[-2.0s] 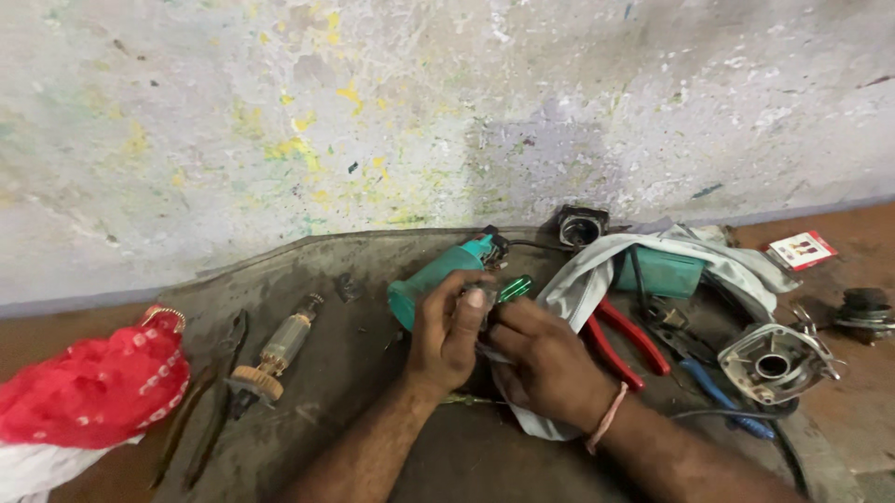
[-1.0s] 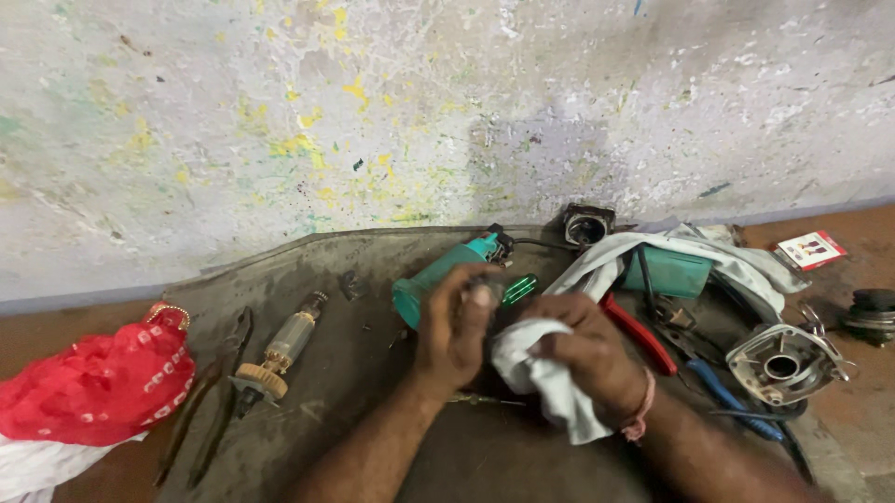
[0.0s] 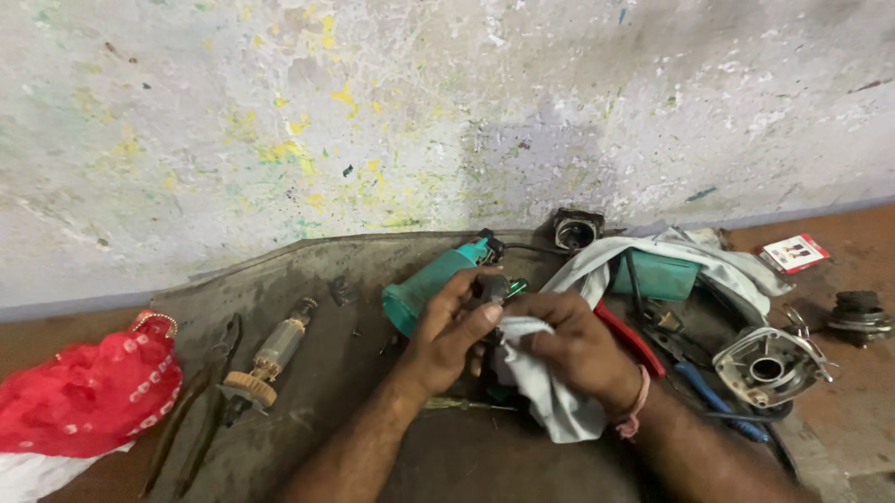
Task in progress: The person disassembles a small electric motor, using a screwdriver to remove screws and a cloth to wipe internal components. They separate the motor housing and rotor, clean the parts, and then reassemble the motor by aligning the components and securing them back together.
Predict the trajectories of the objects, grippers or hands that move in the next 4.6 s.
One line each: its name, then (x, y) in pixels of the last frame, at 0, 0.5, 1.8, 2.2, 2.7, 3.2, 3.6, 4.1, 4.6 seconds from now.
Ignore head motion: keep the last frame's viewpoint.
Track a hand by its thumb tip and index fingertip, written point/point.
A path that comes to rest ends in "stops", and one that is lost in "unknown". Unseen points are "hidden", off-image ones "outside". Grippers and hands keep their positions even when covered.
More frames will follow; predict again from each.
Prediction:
light grey cloth: (559, 349) (567, 307) (565, 303) (612, 294) (682, 286) stops
black plastic baffle ring: (489, 300) (480, 313) (487, 306) (467, 284) (492, 308) (550, 267) (556, 264) (540, 279) (552, 274)
teal motor housing: (431, 284) (431, 284) (431, 284) (431, 284) (431, 284) (442, 284) (450, 280) (482, 281) (495, 275)
left hand: (493, 310)/(501, 276) (458, 272)/(485, 307) (488, 305)/(492, 297) (459, 311)/(470, 246) (485, 328)/(491, 256) (435, 346)/(407, 249) (456, 319)/(410, 233) (525, 320)/(458, 239) (523, 316)/(479, 223)
right hand: (523, 339)/(497, 324) (520, 324)/(513, 297) (506, 350)/(484, 320) (671, 237)/(675, 215) (485, 357)/(489, 274) (530, 298)/(555, 226) (542, 286)/(560, 223) (549, 280)/(529, 242) (573, 261)/(539, 237)

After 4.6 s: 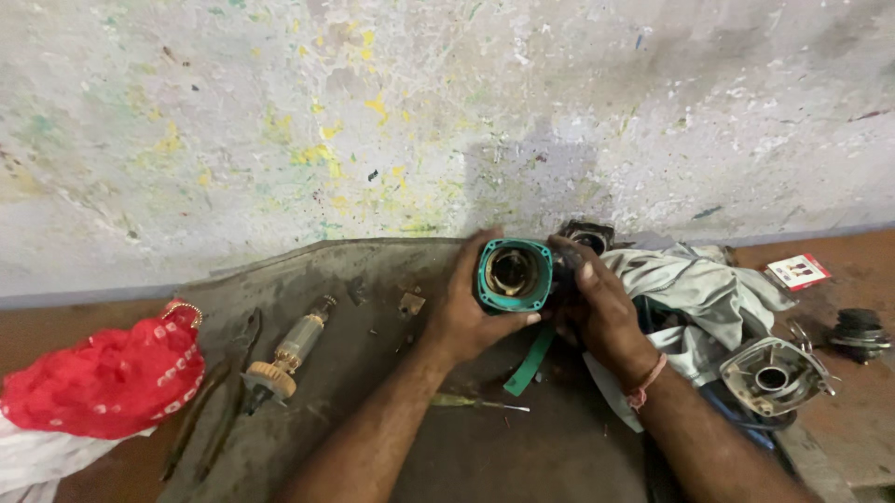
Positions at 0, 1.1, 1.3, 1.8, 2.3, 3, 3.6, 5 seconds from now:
black plastic baffle ring: (565, 278) (568, 264) (565, 265) (526, 289) stops
teal motor housing: (513, 275) (508, 290) (511, 286) (499, 289) (498, 294) (494, 292) stops
left hand: (537, 316)/(497, 227) (529, 308)/(493, 249) stops
right hand: (586, 265)/(552, 242) (553, 300)/(570, 210) (548, 313)/(565, 210) (503, 353)/(523, 236) (505, 360)/(517, 244) (520, 341)/(524, 233) (522, 337)/(522, 238) (504, 343)/(537, 253)

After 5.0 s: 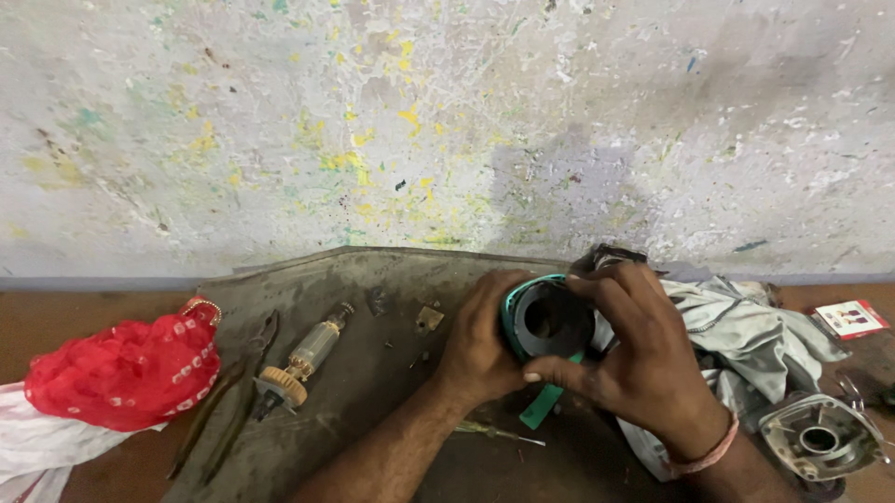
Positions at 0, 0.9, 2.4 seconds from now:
right hand: (530, 378)/(572, 286) (546, 376)/(558, 274) (550, 376)/(549, 284)

